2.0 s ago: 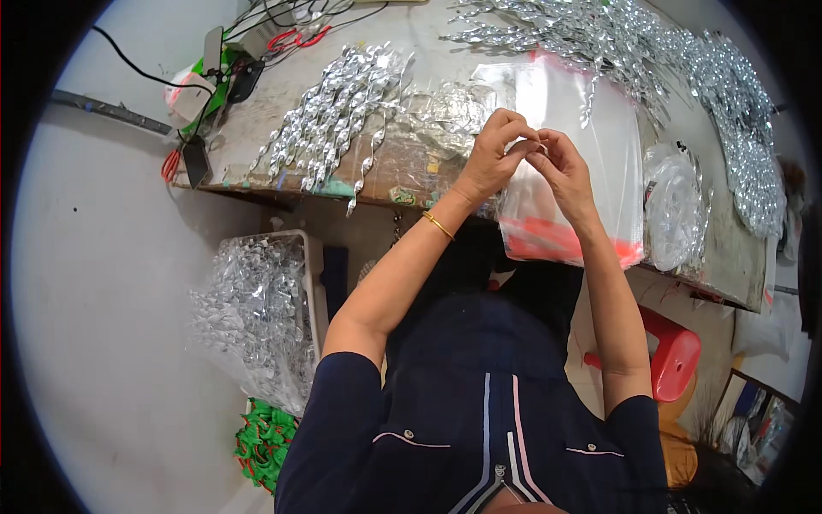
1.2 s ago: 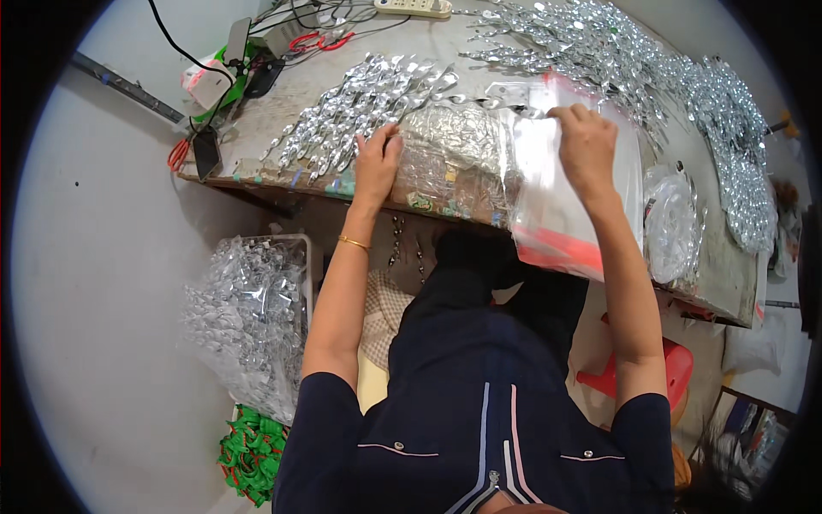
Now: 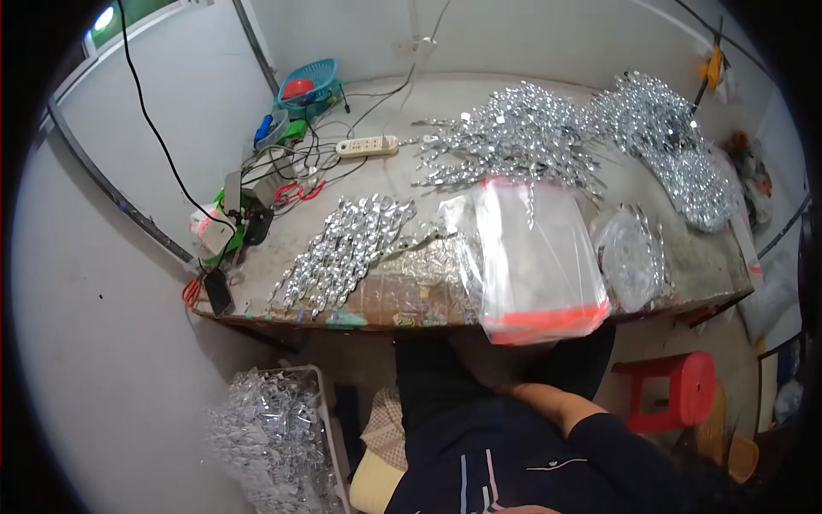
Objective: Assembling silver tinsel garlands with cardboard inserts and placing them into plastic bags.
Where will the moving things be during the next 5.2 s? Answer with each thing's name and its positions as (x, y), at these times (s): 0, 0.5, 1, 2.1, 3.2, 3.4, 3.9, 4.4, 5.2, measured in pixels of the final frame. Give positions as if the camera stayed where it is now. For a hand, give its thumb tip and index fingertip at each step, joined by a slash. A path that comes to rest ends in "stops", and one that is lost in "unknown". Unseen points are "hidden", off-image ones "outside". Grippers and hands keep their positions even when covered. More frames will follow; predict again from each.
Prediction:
silver twisted tinsel strip: (530, 203) (530, 203) (530, 203) (528, 209) (498, 266) (483, 244) (538, 276) (526, 278) (485, 319)
left hand: (404, 413)/(400, 411) (403, 399)/(401, 397) (404, 429)/(406, 427) (468, 394)/(459, 404) (496, 202)/(498, 196) (466, 180)/(492, 170) (515, 221)/(531, 206) (496, 192)/(515, 155) (502, 267)/(503, 272)
right hand: (495, 392)/(493, 391) (519, 423)/(514, 416) (502, 425)/(490, 427) (524, 209)/(537, 201) (548, 315)/(546, 296) (617, 283)/(616, 277) (618, 277)/(619, 273) (654, 244)/(650, 242) (514, 275)/(514, 270)

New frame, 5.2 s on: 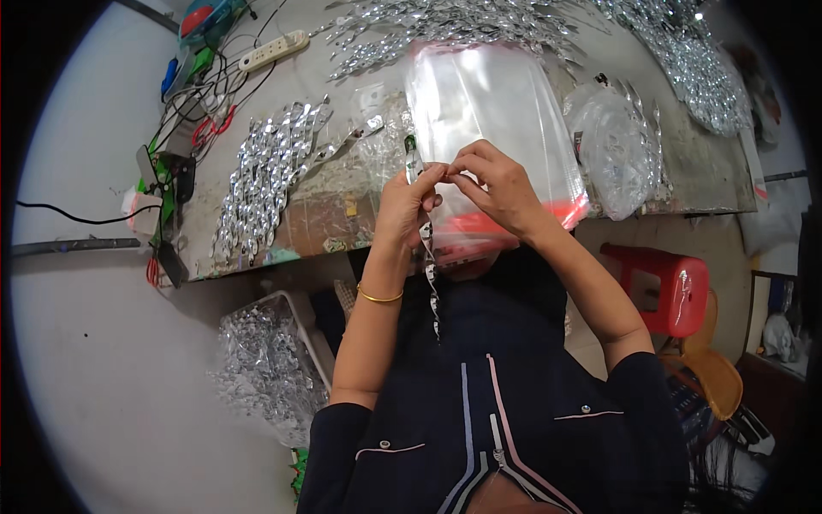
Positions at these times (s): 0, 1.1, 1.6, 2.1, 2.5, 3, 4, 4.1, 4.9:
silver twisted tinsel strip: (426, 234) (434, 228) (432, 230) (437, 232) (434, 232) (432, 228) (454, 224) (447, 230) (457, 210)
left hand: (440, 166)/(446, 169) (468, 177)/(466, 188) (458, 182)/(448, 191) (465, 184)/(461, 189) (462, 185)/(459, 187) (446, 163)/(457, 162) (461, 173)/(472, 176) (467, 167)/(478, 158) (475, 187)/(474, 172)
right hand: (457, 176)/(458, 169) (458, 169)/(454, 164) (453, 173)/(455, 168) (459, 158)/(453, 159) (464, 160)/(458, 151) (476, 144)/(475, 127) (495, 163)/(489, 147) (490, 163)/(488, 143) (490, 165)/(491, 153)

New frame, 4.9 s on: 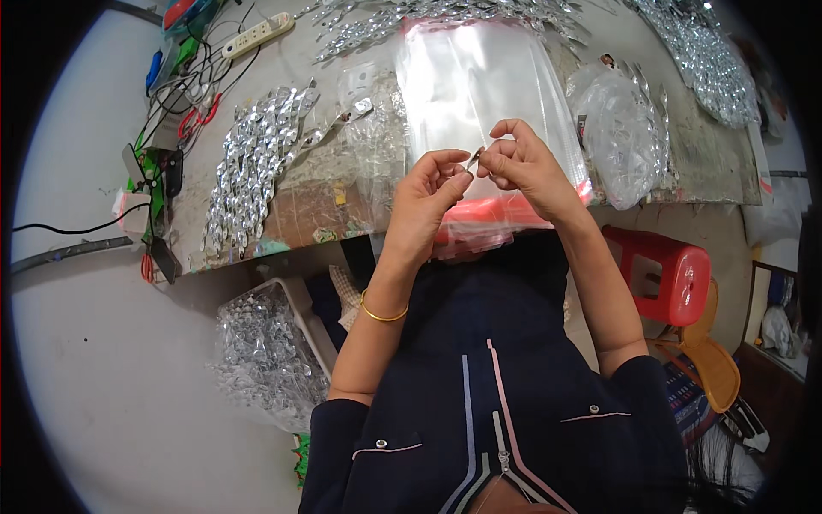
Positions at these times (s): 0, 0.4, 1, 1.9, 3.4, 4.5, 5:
silver twisted tinsel strip: (450, 199) (460, 196) (468, 191) (437, 228) (439, 224) (436, 226) (426, 216)
left hand: (468, 175)/(468, 158) (477, 184)/(478, 162) (486, 189)/(484, 166) (465, 163)/(464, 169) (468, 159)/(466, 166) (459, 153)/(453, 137) (461, 143)/(465, 129)
right hand: (485, 151)/(487, 137) (489, 157)/(482, 150) (495, 161)/(485, 152) (474, 154)/(467, 130) (483, 159)/(482, 157) (506, 110)/(503, 107) (498, 25)/(504, 7)

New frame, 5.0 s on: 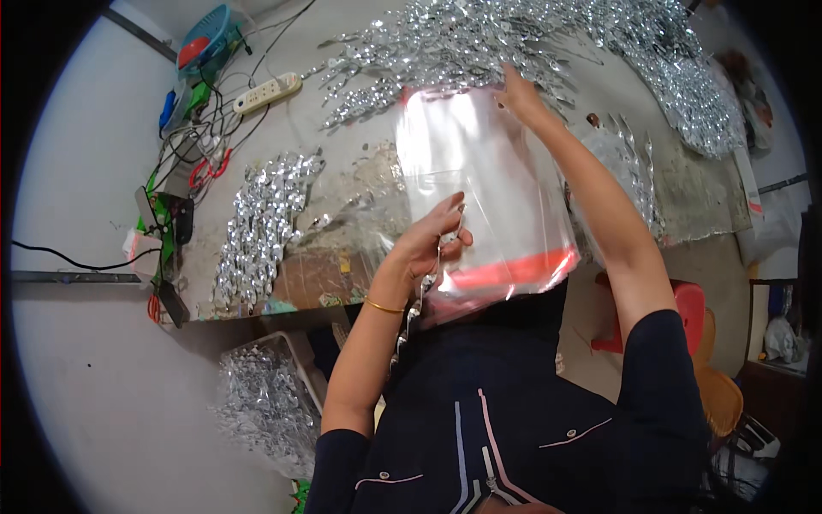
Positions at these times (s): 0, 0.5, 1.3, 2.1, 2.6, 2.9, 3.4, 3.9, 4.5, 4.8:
silver twisted tinsel strip: (425, 283) (437, 243) (451, 194) (456, 205) (411, 160) (405, 158) (420, 164) (410, 145) (415, 90) (226, 211)
silver twisted tinsel strip: hidden hidden (480, 96) (458, 97) (475, 129) (481, 184) (427, 104) (506, 167) (455, 155) (436, 155)
left hand: (457, 215)/(461, 198) (474, 179)/(449, 159) (494, 149)/(506, 157) (510, 164)/(505, 172) (478, 157)/(471, 161) (488, 155)/(489, 155) (503, 171)/(500, 166) (484, 130)/(480, 113) (454, 53)/(463, 58) (205, 125)/(237, 100)
right hand: (492, 91)/(497, 71) (495, 73)/(497, 75) (500, 95)/(501, 89) (487, 102)/(492, 96) (504, 113)/(503, 105) (502, 136)/(499, 130) (459, 100)/(462, 95) (511, 136)/(502, 126) (467, 151)/(458, 128) (491, 151)/(479, 141)

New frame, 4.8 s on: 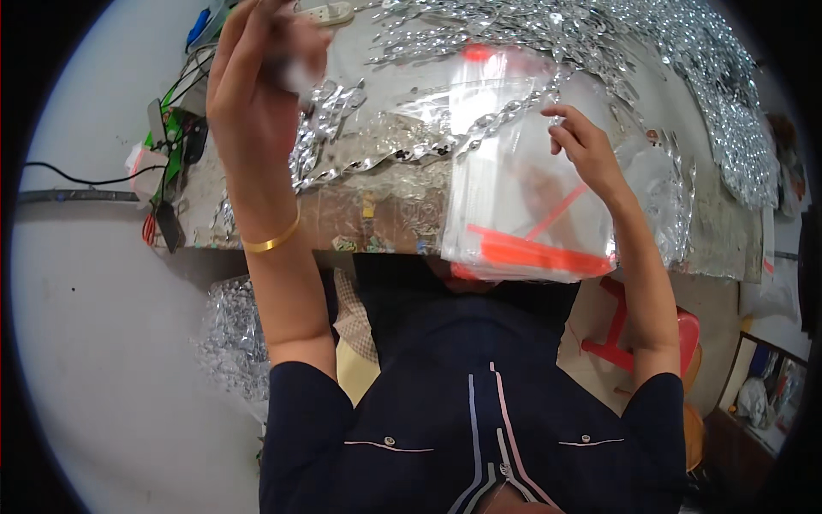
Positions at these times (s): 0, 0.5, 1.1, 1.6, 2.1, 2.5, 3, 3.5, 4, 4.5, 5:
silver twisted tinsel strip: (366, 163) (318, 181) (270, 153) hidden hidden hidden hidden hidden hidden hidden hidden
silver twisted tinsel strip: (263, 116) (323, 212) (262, 185) (405, 252) (450, 235) (454, 227) (442, 240) (438, 234) (437, 236) (445, 217) (457, 227)
left hand: (265, 9)/outside (382, 169)/(373, 159) (306, 118)/(290, 123) (462, 200)/(459, 209) (495, 196)/(496, 196) (495, 206)/(490, 194) (482, 196)/(478, 188) (444, 189)/(451, 174) (447, 198)/(449, 179) (457, 211)/(452, 180) (466, 229)/(472, 203)
right hand: (553, 130)/(543, 116) (496, 129)/(487, 103) (510, 143)/(505, 117) (524, 178)/(514, 149) (502, 211)/(492, 172) (497, 219)/(497, 201) (494, 209)/(495, 204) (474, 188)/(475, 185) (472, 186)/(474, 184) (470, 198)/(474, 182) (473, 217)/(470, 190)

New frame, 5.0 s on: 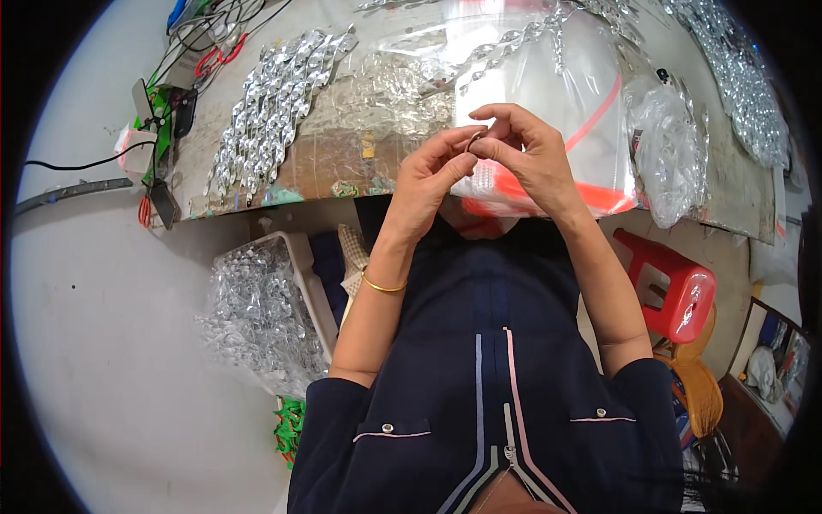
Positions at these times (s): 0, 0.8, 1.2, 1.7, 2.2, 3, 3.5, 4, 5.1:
silver twisted tinsel strip: (462, 157) (357, 177) (381, 129) (378, 136) (385, 130) (377, 138) (380, 140) (384, 142) (390, 147)
left hand: (473, 158)/(476, 132) (447, 138)/(455, 121) (467, 107)/(465, 94) (471, 108)/(473, 109) (472, 97)/(475, 97) (477, 94)/(484, 96) (483, 98)/(491, 102) (502, 105)/(508, 106) (508, 127)/(510, 130)
right hand: (479, 144)/(473, 117) (488, 90)/(479, 99) (475, 84)/(468, 91) (526, 109)/(523, 105) (524, 112)/(526, 106) (516, 97)/(520, 93) (520, 98)/(523, 94) (516, 98)/(519, 91) (522, 118)/(519, 118)

